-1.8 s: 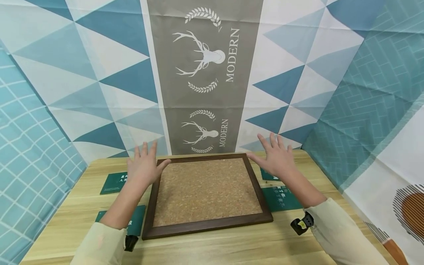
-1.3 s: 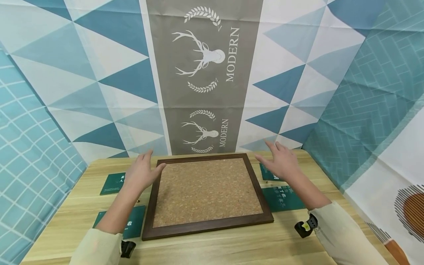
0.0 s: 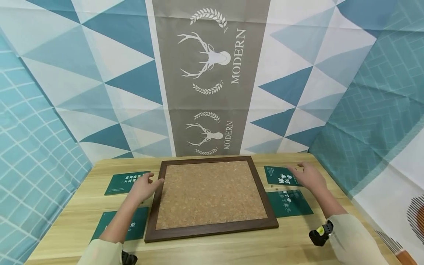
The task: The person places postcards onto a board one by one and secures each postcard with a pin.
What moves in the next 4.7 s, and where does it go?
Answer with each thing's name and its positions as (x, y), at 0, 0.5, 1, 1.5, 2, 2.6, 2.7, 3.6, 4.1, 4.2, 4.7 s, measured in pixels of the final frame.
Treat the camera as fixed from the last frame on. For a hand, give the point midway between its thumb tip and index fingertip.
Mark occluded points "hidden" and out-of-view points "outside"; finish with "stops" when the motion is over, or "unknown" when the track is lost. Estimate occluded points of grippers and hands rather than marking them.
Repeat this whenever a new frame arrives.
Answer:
left hand: (152, 178) (152, 185) (153, 189) (153, 193) stops
right hand: (292, 166) (299, 173) (300, 175) (302, 182) (301, 184) (299, 185) (297, 185) (298, 188) (300, 184) (300, 183) (302, 177)

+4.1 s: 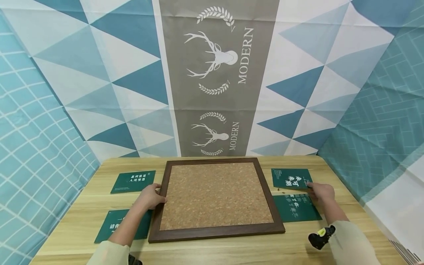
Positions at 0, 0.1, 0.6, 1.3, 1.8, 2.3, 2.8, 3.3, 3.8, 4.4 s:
green postcard with large white calligraphy: (292, 179) (292, 178) (293, 176) (290, 170) (281, 169) (271, 167) (261, 166) (255, 165) (248, 164) (241, 163)
right hand: (308, 188) (308, 186) (311, 181) (307, 176) (298, 173) (288, 170) (277, 168) (270, 167) (263, 165) (255, 165)

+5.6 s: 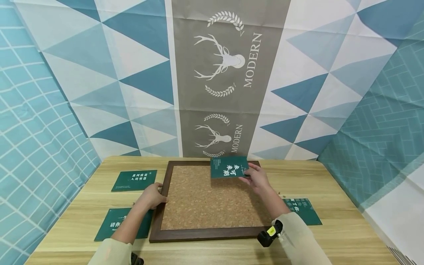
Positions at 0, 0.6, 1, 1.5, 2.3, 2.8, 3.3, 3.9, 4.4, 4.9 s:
green postcard with large white calligraphy: (229, 167) (222, 167) (217, 168) (214, 169) (208, 171) (205, 173) (203, 175) (202, 178) stops
right hand: (243, 168) (236, 168) (231, 168) (227, 169) (221, 172) (217, 173) (214, 176) (214, 177) (215, 179) (213, 180)

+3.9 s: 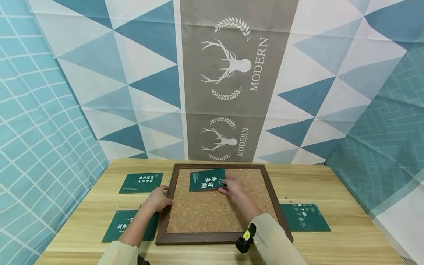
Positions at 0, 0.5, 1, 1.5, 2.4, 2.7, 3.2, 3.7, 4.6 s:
right hand: (220, 180) (221, 182) (219, 183) (219, 184) (219, 185) (220, 185) (223, 182) (227, 180) (240, 179)

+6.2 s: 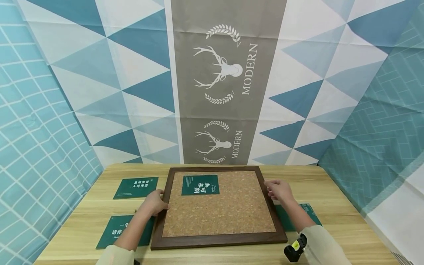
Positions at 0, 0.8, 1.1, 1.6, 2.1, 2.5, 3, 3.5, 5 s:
small metal push pin: (286, 202) (286, 202) (286, 202) (286, 202) (286, 202) (286, 202) (284, 201) (284, 202) (281, 194)
right hand: (264, 185) (275, 189) (279, 191) (284, 197) (286, 203) (285, 205) (283, 206) (284, 207) (280, 195)

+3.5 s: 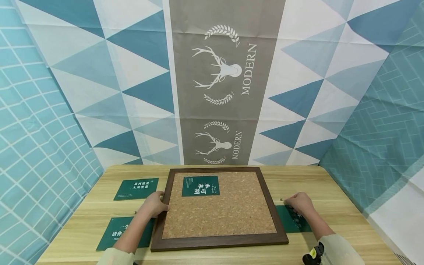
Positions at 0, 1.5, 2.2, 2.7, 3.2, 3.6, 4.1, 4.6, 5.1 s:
small metal push pin: (285, 202) (281, 195) (271, 192) (262, 192) (256, 191) (249, 191) (241, 191) (234, 192) (227, 192)
left hand: (161, 202) (160, 200) (168, 191) (175, 190) (182, 189) (186, 188) (191, 189) (195, 191) (198, 195)
right hand: (284, 208) (280, 195) (269, 192) (260, 192) (254, 192) (247, 192) (240, 191) (231, 193) (225, 192)

